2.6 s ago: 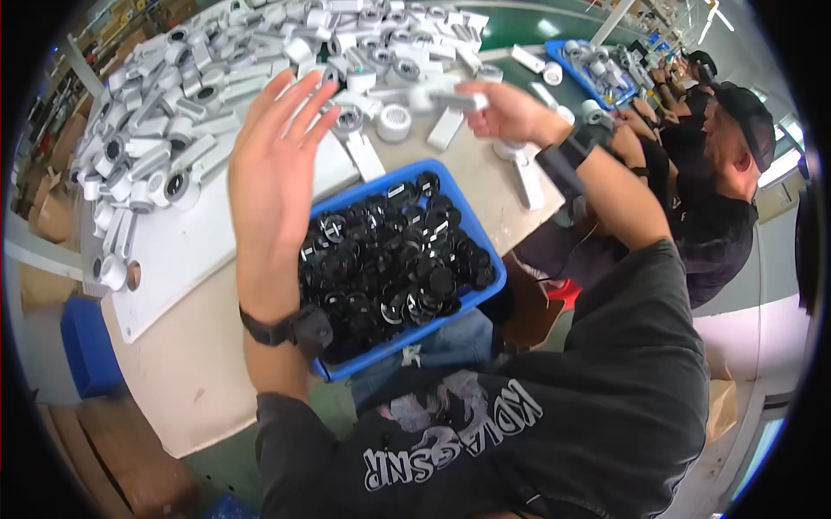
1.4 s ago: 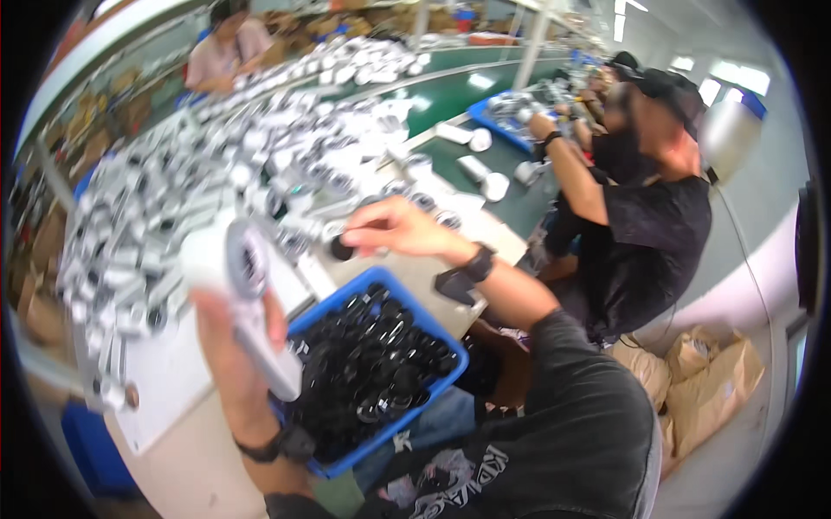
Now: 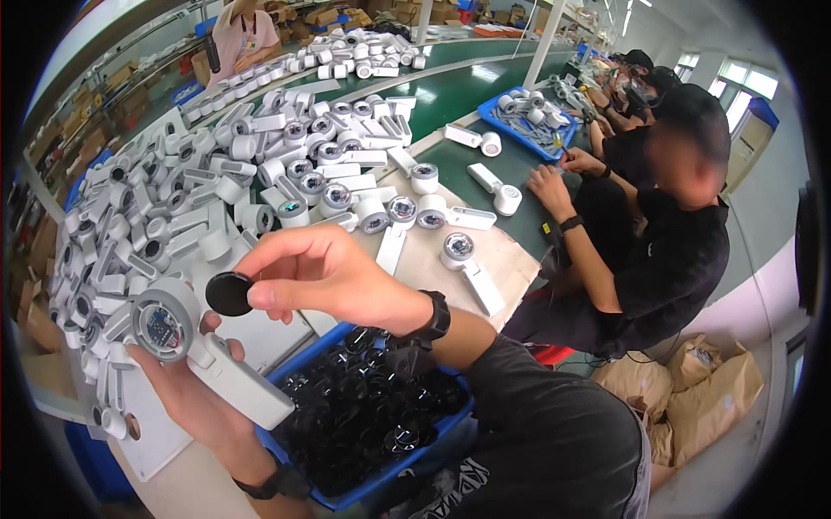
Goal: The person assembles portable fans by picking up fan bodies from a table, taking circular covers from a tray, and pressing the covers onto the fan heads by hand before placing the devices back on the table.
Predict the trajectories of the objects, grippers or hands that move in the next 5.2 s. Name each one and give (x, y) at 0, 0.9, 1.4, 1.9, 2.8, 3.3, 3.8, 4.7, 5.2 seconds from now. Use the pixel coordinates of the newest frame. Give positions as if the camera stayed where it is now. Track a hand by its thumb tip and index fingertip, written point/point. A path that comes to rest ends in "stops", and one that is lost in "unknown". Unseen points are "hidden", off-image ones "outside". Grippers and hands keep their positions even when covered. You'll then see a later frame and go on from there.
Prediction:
white handheld fan with grey rim: (195, 350) (224, 331) (229, 336) (233, 329) (216, 316) (205, 312) (207, 327) (229, 341) (223, 337)
round black cover: (230, 293) (259, 275) (248, 291) (252, 287) (249, 336) (252, 335) (254, 357) (240, 358) (227, 333)
left hand: (129, 347)/(164, 293) (154, 335)/(206, 287) (166, 323)/(209, 288) (177, 317)/(211, 281) (197, 339)/(181, 271) (227, 371)/(165, 280) (262, 394)/(160, 299) (227, 373)/(206, 306) (209, 340)/(197, 289)
right hand: (256, 299)/(238, 277) (283, 272)/(262, 255) (270, 277)/(252, 265) (275, 280)/(261, 270) (266, 319)/(251, 318) (269, 321)/(255, 315) (264, 338)/(259, 323) (256, 369)/(211, 285) (235, 353)/(213, 264)

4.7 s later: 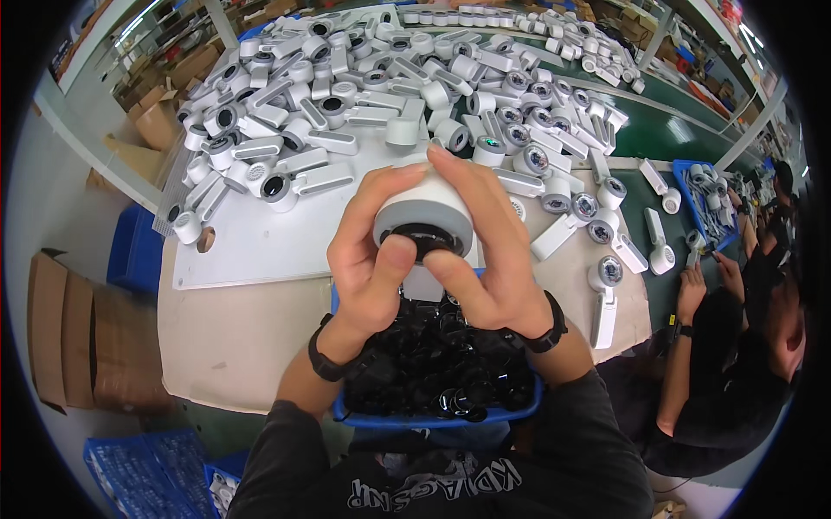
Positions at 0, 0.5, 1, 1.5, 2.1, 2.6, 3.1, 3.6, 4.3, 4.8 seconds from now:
white handheld fan with grey rim: (423, 218) (413, 211) (355, 167) (298, 88) hidden hidden hidden hidden hidden hidden
round black cover: (423, 240) (419, 209) (325, 132) hidden hidden hidden hidden hidden hidden hidden
white handheld fan with grey rim: (514, 208) (514, 208) (514, 208) (514, 208) (514, 208) (514, 208) (542, 174) (440, 196) (397, 173) (396, 177)
left hand: (403, 245)/(411, 173) (400, 204)/(408, 152) (267, 149)/(294, 120) (252, 153)/(242, 128) (278, 169)/(284, 136) (329, 178)/(346, 142) (484, 263)/(433, 167) (431, 210)/(417, 184) (399, 188)/(402, 154) (404, 191)/(404, 152)
right hand: (433, 260)/(440, 157) (424, 232)/(440, 141) (430, 208)/(416, 202) (305, 90)/(309, 101) (376, 118)/(367, 114) (518, 228)/(530, 201) (526, 166)/(541, 150) (489, 256)/(485, 241) (463, 286)/(475, 268) (465, 292)/(476, 276)

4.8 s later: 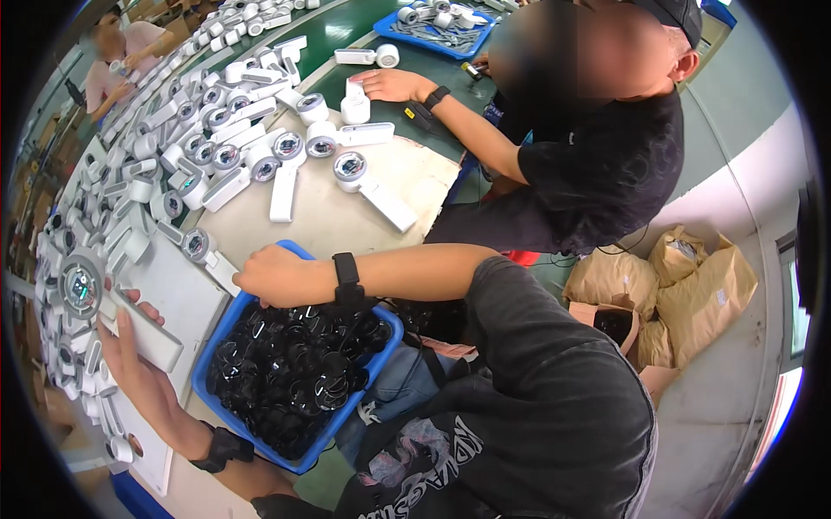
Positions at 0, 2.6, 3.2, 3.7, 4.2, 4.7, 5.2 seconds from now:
white handheld fan with grey rim: (110, 308) (124, 329) (142, 312) (124, 310) (111, 304) (96, 299) (95, 300)
round black cover: hidden (141, 278) (128, 269) (136, 314) (140, 310) (140, 298) (139, 300)
left hand: (121, 309)/(112, 281) (127, 299)/(123, 284) (99, 314)/(118, 267) (93, 326)/(90, 278) (100, 334)/(86, 282) (113, 337)/(75, 292) (114, 336)/(74, 290)
right hand: (267, 305)/(259, 286) (151, 268)/(132, 251) (141, 274)/(129, 256) (152, 296)/(132, 296) (152, 291)/(129, 291) (157, 286)/(134, 277) (151, 290)/(134, 278)

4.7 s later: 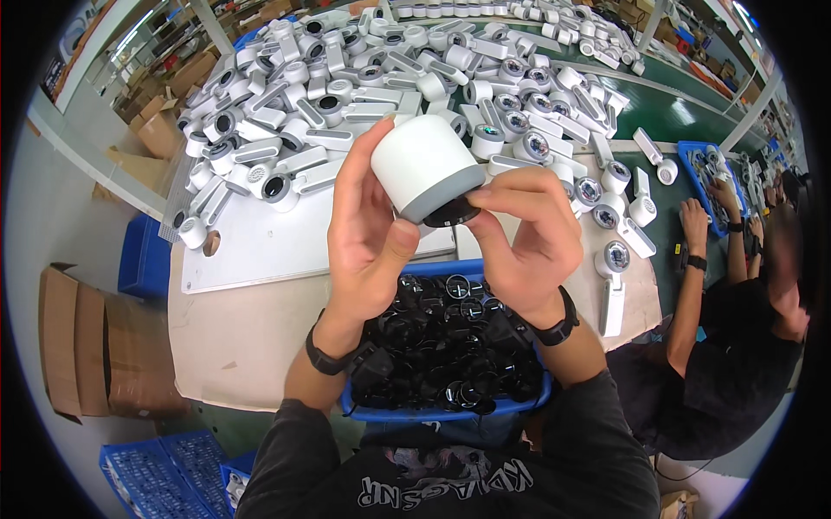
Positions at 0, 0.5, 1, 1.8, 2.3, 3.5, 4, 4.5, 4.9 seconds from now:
white handheld fan with grey rim: (427, 169) (424, 168) (416, 183) (419, 199) (404, 214) (431, 213) (428, 223) (428, 209) (419, 208)
round black cover: (453, 211) (450, 212) (436, 233) (428, 253) (384, 240) (419, 235) (416, 248) (414, 220) (401, 208)
left hand: (421, 228)/(375, 120) (420, 227)/(377, 119) (444, 258)/(364, 132) (418, 274)/(356, 144) (323, 230)/(337, 150) (377, 253)/(362, 152) (377, 257)/(368, 165) (382, 228)/(363, 149) (369, 224)/(345, 146)
right hand: (474, 218)/(482, 198) (467, 215)/(479, 197) (452, 230)/(469, 213) (439, 251)/(474, 149) (421, 278)/(449, 160) (413, 268)/(440, 156) (417, 273)/(445, 164) (416, 251)/(436, 141) (424, 238)/(432, 141)

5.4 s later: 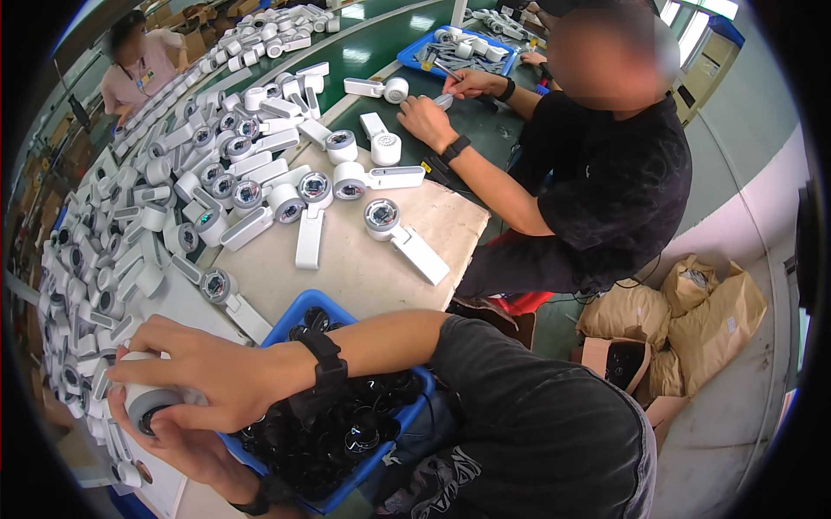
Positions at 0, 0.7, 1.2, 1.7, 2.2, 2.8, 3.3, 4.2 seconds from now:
white handheld fan with grey rim: (156, 393) (137, 381) (144, 383) (172, 316) (86, 326) hidden hidden hidden
round black cover: (156, 418) (140, 397) (105, 378) (145, 313) (69, 325) hidden hidden hidden
left hand: (144, 425)/(116, 375) (121, 411)/(101, 357) (89, 405)/(89, 355) (136, 488)/(180, 462) (170, 451)/(147, 408) (216, 467)/(190, 417) (239, 465)/(211, 413) (267, 452)/(239, 402)
right hand: (176, 428)/(119, 375) (162, 390)/(129, 319) (185, 379)/(187, 369) (188, 280)/(208, 312) (88, 306)/(101, 323) (73, 309)/(69, 309) (247, 232)/(239, 218) (398, 255)/(377, 215)

